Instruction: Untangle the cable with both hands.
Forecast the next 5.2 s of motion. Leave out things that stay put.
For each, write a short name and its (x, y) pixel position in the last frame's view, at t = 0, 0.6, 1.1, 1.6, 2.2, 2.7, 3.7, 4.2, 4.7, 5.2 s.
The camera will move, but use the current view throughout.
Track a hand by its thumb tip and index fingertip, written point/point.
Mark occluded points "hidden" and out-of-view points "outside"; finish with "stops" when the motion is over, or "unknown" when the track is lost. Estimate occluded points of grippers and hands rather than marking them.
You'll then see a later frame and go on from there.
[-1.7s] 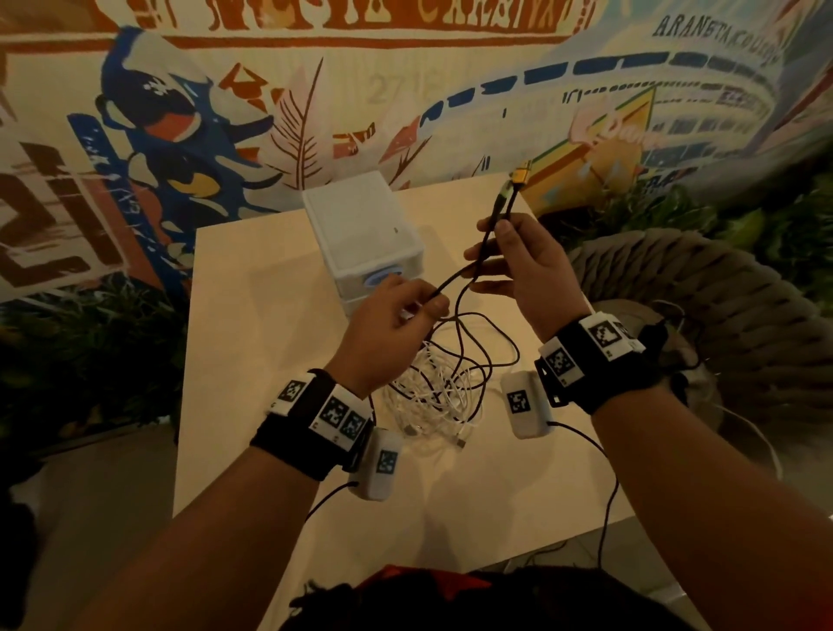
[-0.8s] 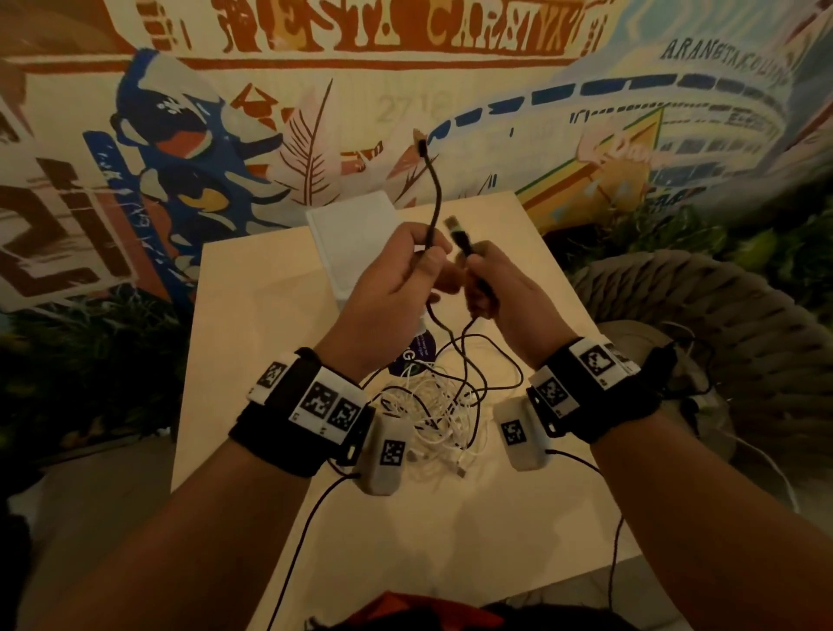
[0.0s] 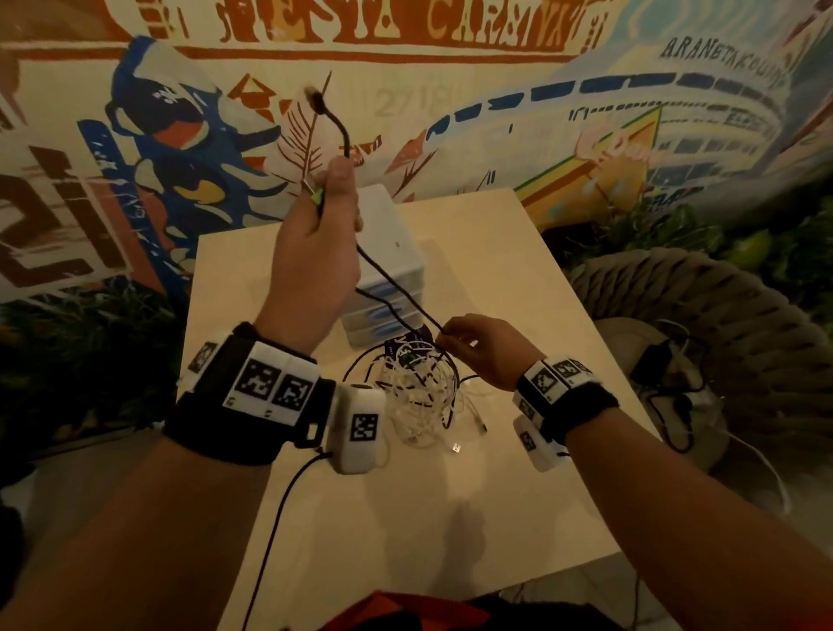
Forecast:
black USB cables: (404, 299) (442, 345) (445, 383) (446, 390) (438, 396) (431, 387) (431, 398) (416, 392) (428, 385) (433, 383)
tangled white cables: (419, 397) (419, 397) (419, 397) (419, 397) (430, 428) (426, 422) (424, 414) (415, 392) (407, 387) (404, 384)
left hand: (341, 162)/(363, 203) (444, 299)/(415, 295) (432, 386)/(428, 351) (416, 402)/(411, 370) (399, 397)/(392, 385) (432, 376)/(415, 358) (419, 368)/(401, 348) (405, 366)/(365, 364) (402, 380)/(371, 364) (402, 388)/(374, 378)
right hand: (439, 337)/(441, 342) (442, 313)/(431, 313) (436, 354)/(449, 343) (470, 349)/(459, 336) (450, 334)/(458, 353) (424, 360)/(428, 351) (420, 376)/(424, 353) (414, 383)/(425, 375) (435, 355)/(438, 361) (454, 341)/(453, 348)

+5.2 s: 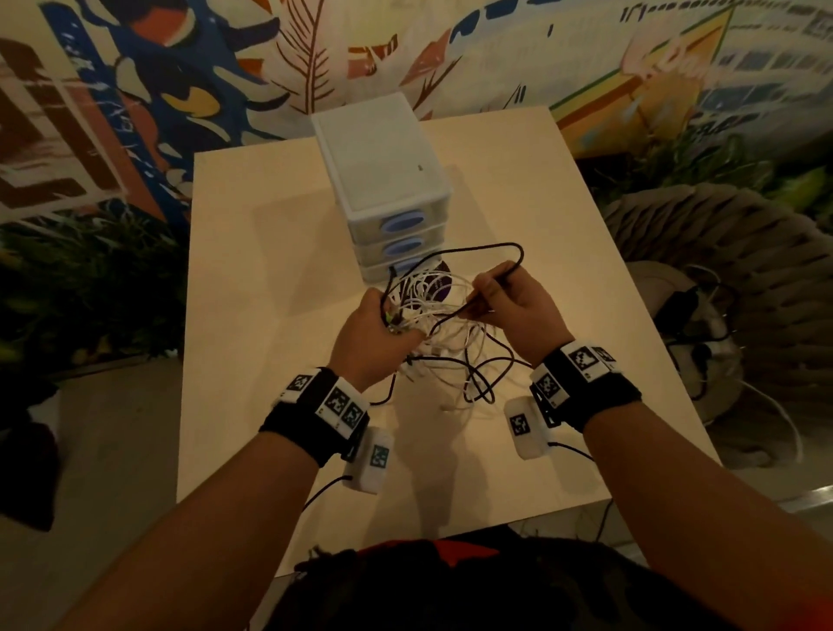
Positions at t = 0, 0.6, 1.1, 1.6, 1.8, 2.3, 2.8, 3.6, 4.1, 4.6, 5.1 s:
black USB cables: (456, 325) (460, 328) (459, 323) (456, 343) (452, 346) (447, 336) (437, 326) (441, 346) (440, 337) (447, 357) (440, 361)
tangled white cables: (436, 328) (431, 334) (436, 332) (445, 349) (446, 352) (436, 343) (432, 329) (447, 355) (444, 353) (444, 348) (440, 354)
left hand: (422, 329)/(393, 317) (409, 330)/(376, 323) (412, 332)/(385, 326) (445, 315)/(417, 297) (441, 300)/(417, 294) (433, 279)/(405, 277) (403, 281)/(376, 282) (456, 323)/(419, 289) (441, 347)/(423, 309) (437, 353)/(426, 312) (448, 336)/(426, 297)
right hand: (481, 281)/(481, 288) (465, 299)/(469, 277) (477, 267)/(480, 247) (449, 287)/(450, 268) (447, 294)/(447, 273) (433, 304)/(442, 291) (449, 313)/(455, 299) (446, 309)/(443, 307) (462, 312)/(465, 315) (463, 293)/(466, 292) (453, 304)/(454, 303)

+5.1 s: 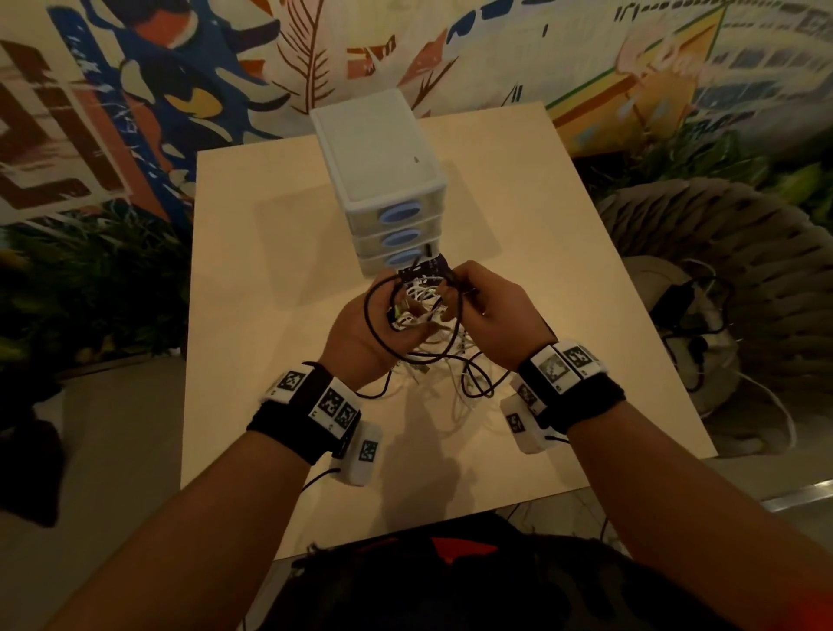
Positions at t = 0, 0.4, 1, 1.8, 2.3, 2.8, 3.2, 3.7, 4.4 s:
black USB cables: (436, 345) (440, 328) (443, 309) (434, 303) (427, 300) (450, 319) (456, 328) (449, 348) (473, 324)
tangled white cables: (436, 338) (448, 340) (441, 332) (428, 329) (423, 332) (414, 322) (414, 319) (423, 327) (407, 315)
left hand: (443, 320)/(422, 283) (439, 321)/(422, 312) (417, 334)/(392, 319) (399, 301)/(379, 301) (407, 291)/(396, 291) (379, 291)/(359, 296) (395, 287)/(377, 295) (405, 294)/(396, 296) (376, 295)/(361, 300)
right hand: (448, 289)/(449, 288) (463, 275)/(469, 280) (470, 265)/(468, 274) (471, 287)/(464, 282) (432, 313)/(446, 317) (493, 287)/(480, 291) (489, 318)/(477, 319) (426, 305)/(429, 308) (513, 282)/(504, 285)

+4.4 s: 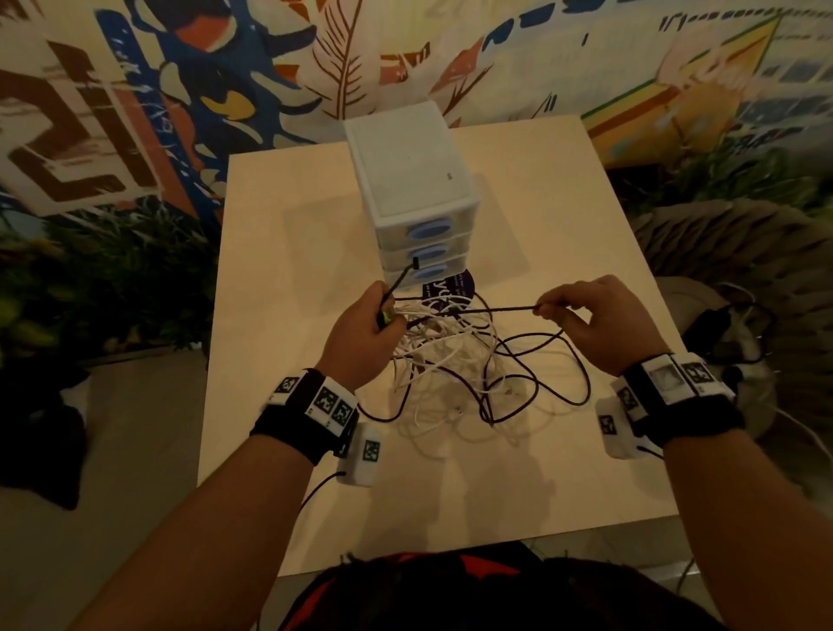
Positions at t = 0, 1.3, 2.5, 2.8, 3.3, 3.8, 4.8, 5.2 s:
black USB cables: (501, 351) (505, 355) (506, 334) (517, 356) (514, 339) (503, 340) (514, 351) (507, 371)
tangled white cables: (442, 358) (456, 388) stops
left hand: (402, 315)/(386, 320) (437, 325)/(398, 327) (429, 190)/(460, 237) (472, 230)/(483, 271) (475, 256)/(508, 273) (464, 168)/(504, 186) (489, 183)/(524, 178) (481, 176)/(515, 226)
right hand: (545, 309)/(536, 311) (553, 263)/(546, 270) (553, 208)/(535, 212) (568, 204)/(539, 210) (539, 204)/(510, 232) (513, 238)/(502, 274) (535, 196)/(500, 227) (478, 251)/(453, 284)

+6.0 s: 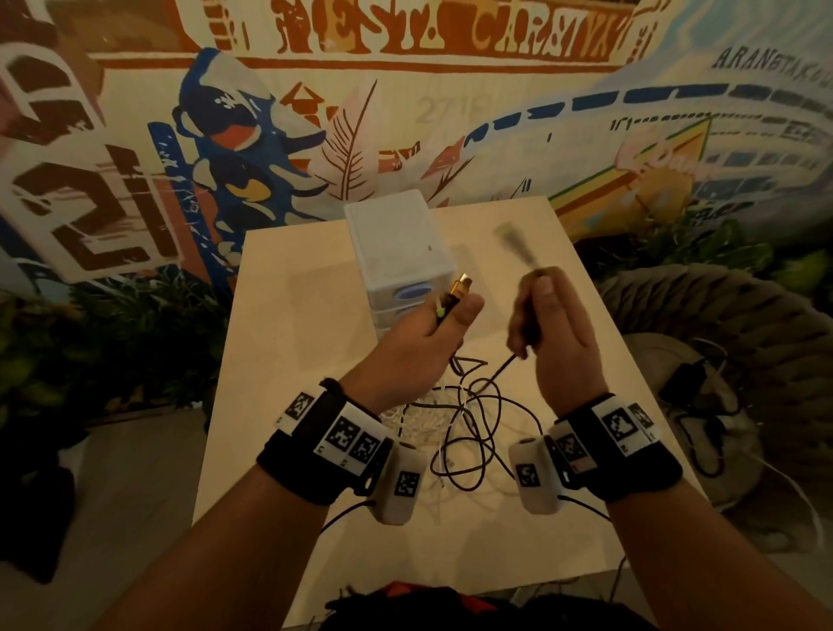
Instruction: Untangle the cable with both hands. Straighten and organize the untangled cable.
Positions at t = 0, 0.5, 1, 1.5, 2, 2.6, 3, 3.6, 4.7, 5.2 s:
black USB cables: (469, 410) (466, 415) (481, 437) (474, 337) (522, 440) (480, 282) (441, 336) (426, 346) (516, 394) (513, 472)
left hand: (477, 291)/(463, 331) (360, 175)/(400, 224) (426, 148)/(467, 215) (139, 124)/(162, 162) (512, 330)/(495, 348) (357, 179)/(354, 250) (390, 218)/(396, 286) (335, 240)/(344, 302) (474, 352)/(455, 362) (530, 351)/(476, 342)
right hand: (541, 279)/(517, 302) (592, 440)/(584, 464) (432, 365)/(436, 300) (544, 349)/(553, 374) (495, 347)/(525, 361) (608, 392)/(615, 427) (476, 438)/(512, 429) (501, 382)/(503, 384) (628, 354)/(637, 381) (629, 593)/(659, 614)

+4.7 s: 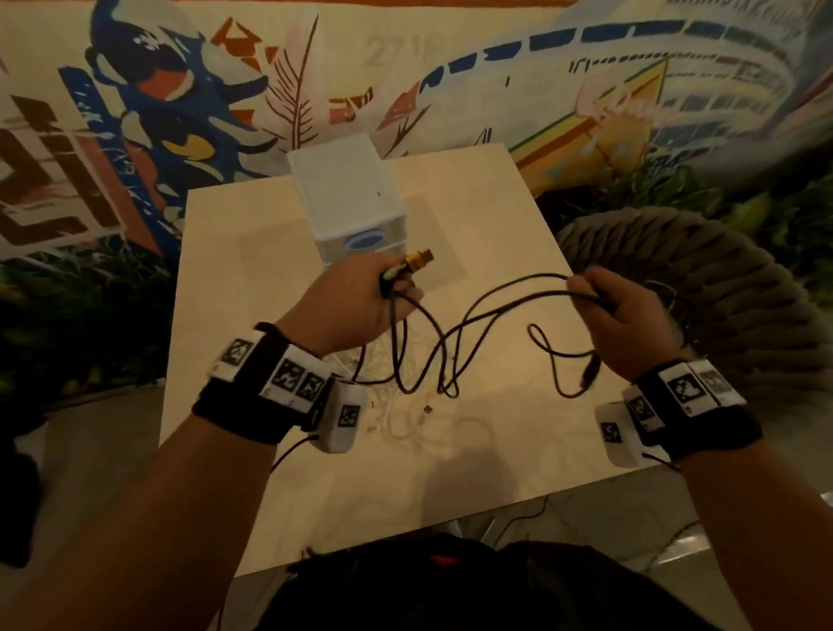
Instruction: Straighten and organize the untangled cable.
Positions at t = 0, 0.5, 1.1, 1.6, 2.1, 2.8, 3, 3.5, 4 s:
black USB cables: (462, 328) (458, 399) (407, 418) (380, 427) (381, 433) (408, 397) (397, 307) (339, 349) (362, 376)
left hand: (419, 289)/(400, 300) (453, 266)/(402, 262) (397, 350)/(368, 331) (347, 359)/(303, 354) (353, 370)/(316, 359) (388, 337)/(368, 302) (368, 286)/(344, 269) (133, 35)/(182, 124) (392, 265)/(382, 236)
right hand: (568, 281)/(577, 308) (573, 503)/(599, 518) (458, 525)/(472, 522) (451, 613)/(455, 603) (448, 576)/(443, 536) (380, 334)/(372, 341) (426, 313)/(438, 345) (469, 449)/(478, 482) (408, 149)/(390, 101)

